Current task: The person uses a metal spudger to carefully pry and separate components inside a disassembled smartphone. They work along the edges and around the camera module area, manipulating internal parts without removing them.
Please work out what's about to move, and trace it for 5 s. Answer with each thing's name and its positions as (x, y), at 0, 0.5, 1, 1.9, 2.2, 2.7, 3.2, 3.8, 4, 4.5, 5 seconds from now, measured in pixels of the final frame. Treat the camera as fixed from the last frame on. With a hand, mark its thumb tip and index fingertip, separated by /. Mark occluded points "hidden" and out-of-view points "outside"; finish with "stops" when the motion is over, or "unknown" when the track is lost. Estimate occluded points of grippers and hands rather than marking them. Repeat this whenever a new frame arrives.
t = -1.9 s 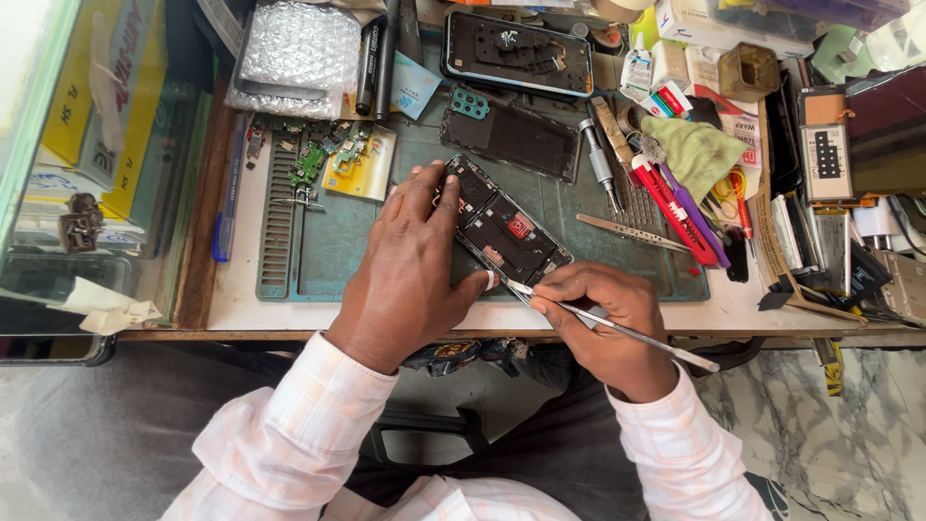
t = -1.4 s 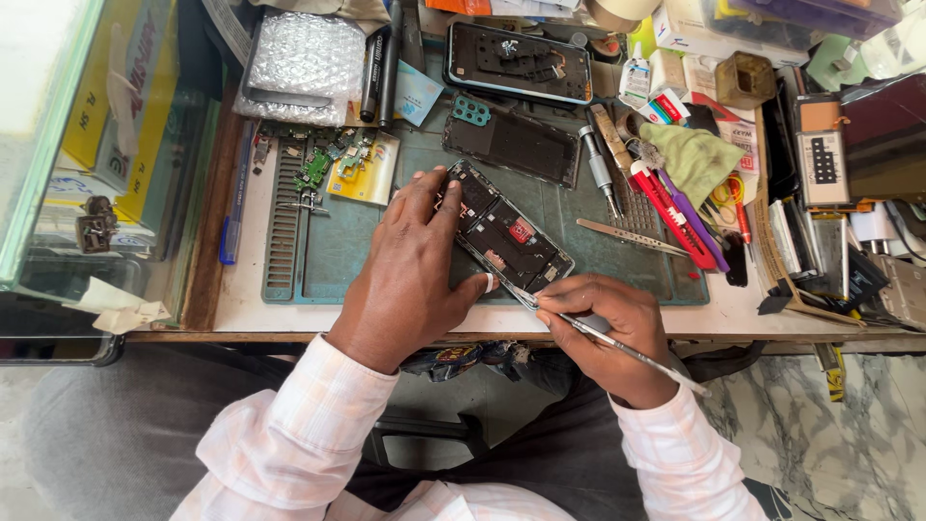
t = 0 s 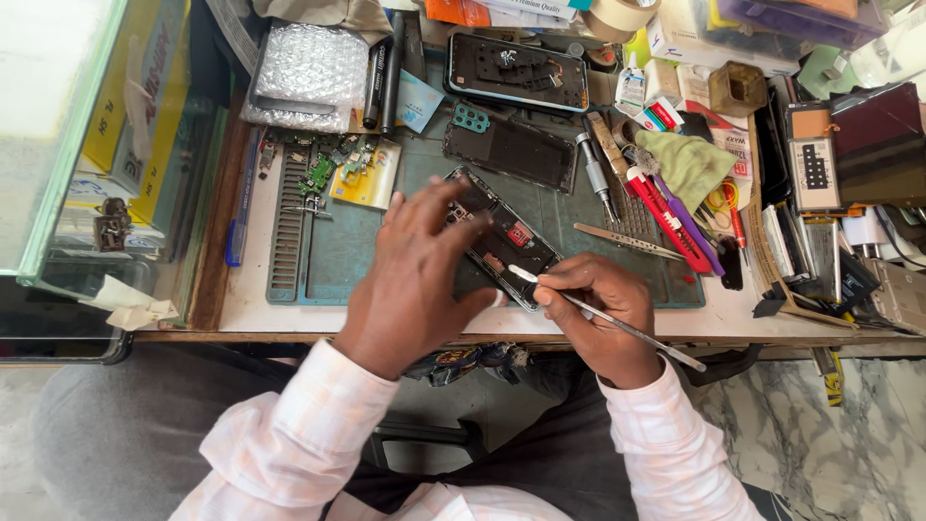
metal spudger: (608, 317) (592, 339) (590, 338) (601, 330) (597, 338) (594, 348) (574, 338) (596, 328) (598, 328) (600, 312) (598, 314)
left hand: (491, 297)/(486, 216) (493, 276)/(492, 269) (464, 247)/(469, 238) (459, 260)/(470, 198) (457, 264)/(437, 180) (456, 266)/(435, 187) stops
right hand: (539, 297)/(546, 287) (534, 296)/(534, 281) (533, 296)/(533, 281) (545, 306)/(547, 288) (534, 309)/(539, 295) (526, 309)/(536, 304) (511, 298)/(527, 297) (527, 298)/(536, 296) (527, 298)/(539, 298) (525, 290)/(532, 287) (524, 289)/(537, 290)

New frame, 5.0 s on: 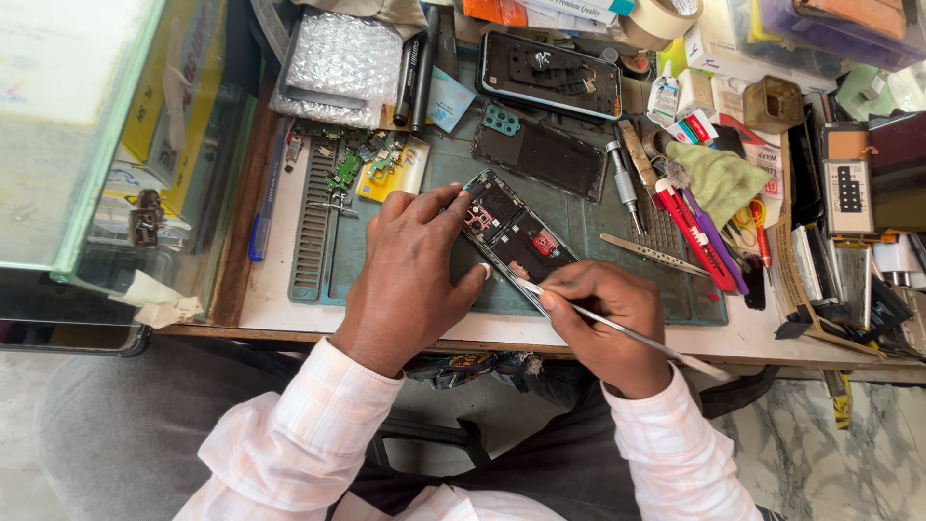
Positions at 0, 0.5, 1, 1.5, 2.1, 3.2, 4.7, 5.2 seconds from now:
metal spudger: (622, 329) (612, 337) (586, 339) (613, 341) (587, 340) (579, 315) (577, 291) (581, 309)
right hand: (547, 299)/(560, 300) (539, 301)/(552, 300) (527, 299)/(541, 292) (539, 302)/(547, 296) (520, 296)/(533, 289) (512, 281)/(529, 277) (515, 272)/(527, 267) (508, 273)/(525, 271)

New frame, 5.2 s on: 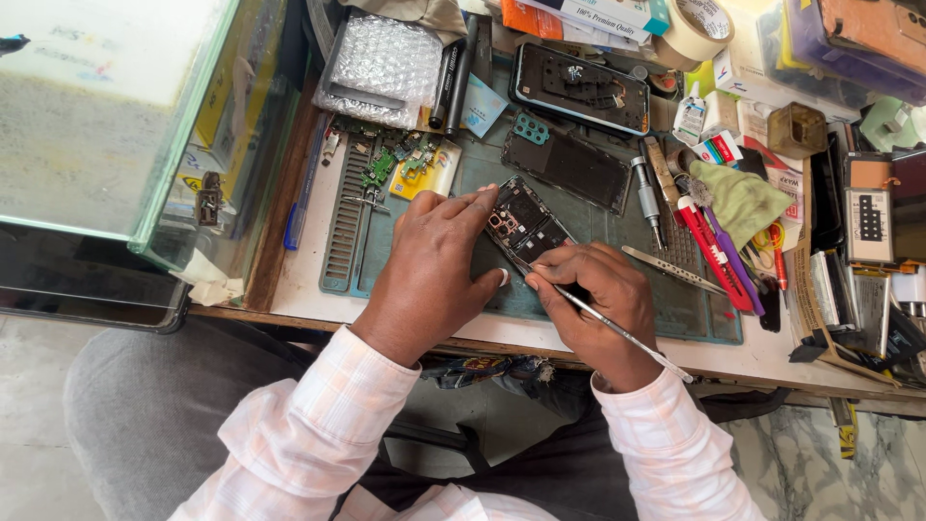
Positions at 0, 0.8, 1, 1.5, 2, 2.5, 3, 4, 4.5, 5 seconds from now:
opened smartphone with exposed internals: (541, 250) (543, 252) (543, 251) (553, 261) (552, 271) (546, 265) stops
metal spudger: (602, 320) (631, 310) (597, 332) (611, 341) (670, 353) (628, 346) (619, 348) (613, 334) stops
left hand: (496, 280)/(490, 185) (486, 267)/(494, 177) (471, 259)/(495, 176) (493, 260)/(499, 186) (489, 267)/(498, 202) (486, 278)/(493, 214) stops
right hand: (531, 280)/(548, 279) (568, 272)/(575, 258) (557, 306)/(566, 271) (568, 319)/(581, 286) (613, 299)/(596, 267) (554, 316)/(553, 305) (546, 318)/(545, 304) stops

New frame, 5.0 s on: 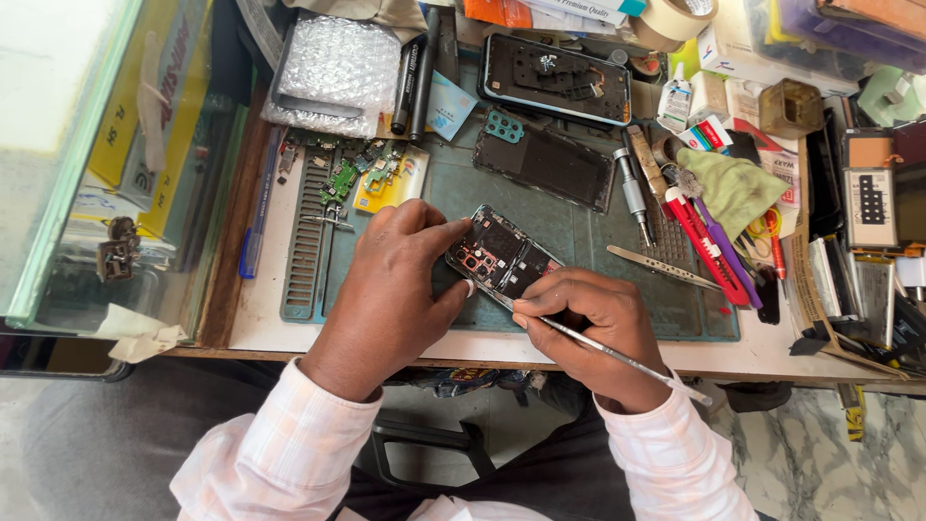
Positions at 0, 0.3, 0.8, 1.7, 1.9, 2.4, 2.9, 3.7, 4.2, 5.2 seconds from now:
metal spudger: (600, 346) (595, 338) (615, 339) (622, 340) (627, 337) (628, 338) (631, 322) (601, 355) (602, 352) (606, 347)
left hand: (464, 290)/(468, 223) (461, 287)/(468, 223) (463, 289)/(467, 220) (477, 289)/(486, 289) (475, 287)/(484, 286) (454, 379)/(476, 377) (446, 315)/(452, 303) (450, 284)/(449, 239) stops
right hand: (526, 325)/(527, 311) (522, 318)/(523, 303) (536, 312)/(541, 298) (553, 311)/(553, 298) (557, 305)/(561, 295) (559, 305)/(562, 292) (579, 290)/(573, 263) (526, 337)/(565, 313) (526, 337)/(567, 311) (538, 339)/(565, 301)

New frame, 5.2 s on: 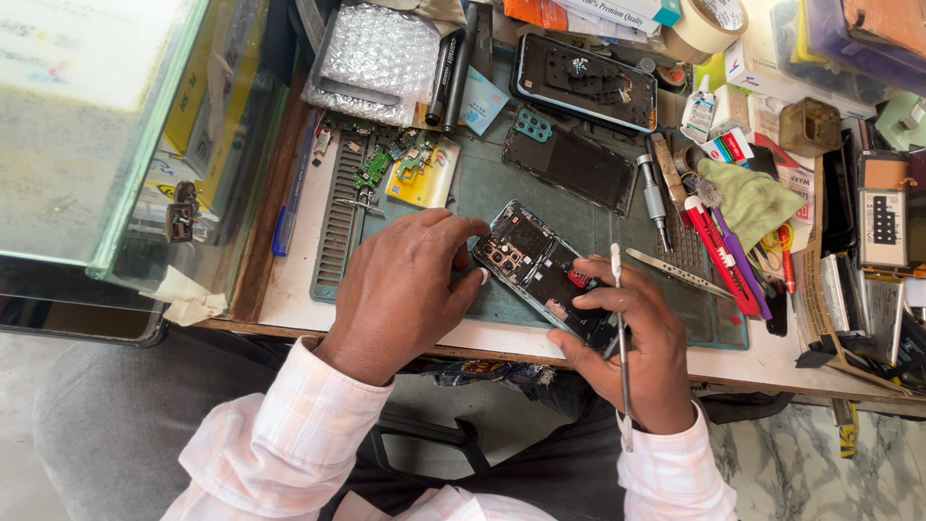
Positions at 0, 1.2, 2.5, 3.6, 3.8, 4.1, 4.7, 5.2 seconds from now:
metal spudger: (622, 347) (636, 358) (618, 353) (650, 310) (649, 319) (645, 347) (644, 356) (646, 346)
left hand: (475, 276)/(479, 233) (487, 280)/(480, 238) (479, 289)/(474, 257) stops
right hand: (554, 336)/(585, 300) (557, 340)/(603, 304) (560, 337)/(576, 302) (560, 312)/(549, 307) (554, 317)/(542, 306) (549, 329)/(546, 308) stops

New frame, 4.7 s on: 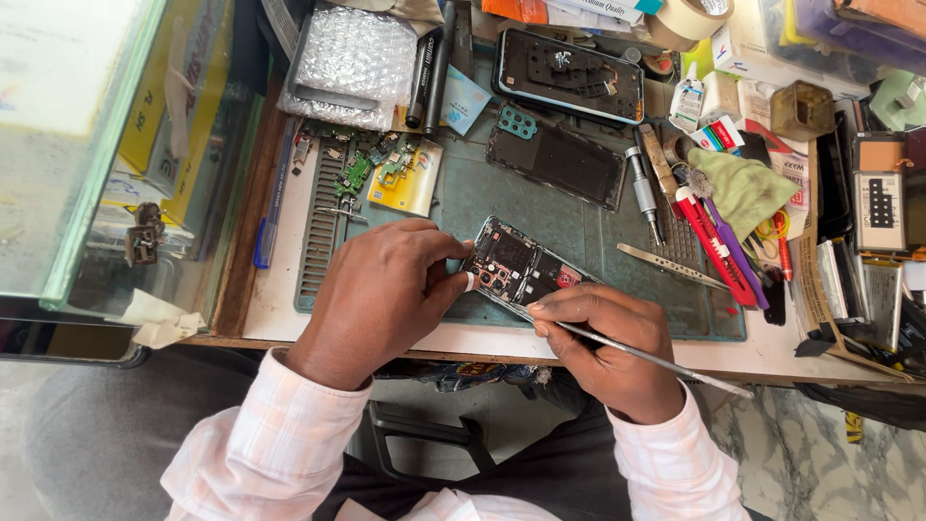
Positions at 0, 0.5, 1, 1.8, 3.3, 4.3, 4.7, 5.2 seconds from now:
metal spudger: (637, 352) (638, 342) (630, 367) (625, 337) (626, 321) (627, 304) (604, 295) (600, 279)
left hand: (465, 281)/(463, 255) (465, 282)/(463, 256) (467, 280)/(462, 257) (461, 276)/(462, 252) (445, 266)/(477, 241) stops
right hand: (543, 322)/(545, 311) (541, 325)/(539, 312) (530, 325)/(537, 316) (534, 317)/(530, 299) (518, 303)/(521, 293) (517, 297)/(519, 292) (508, 292)/(507, 283) (498, 287)/(497, 273)

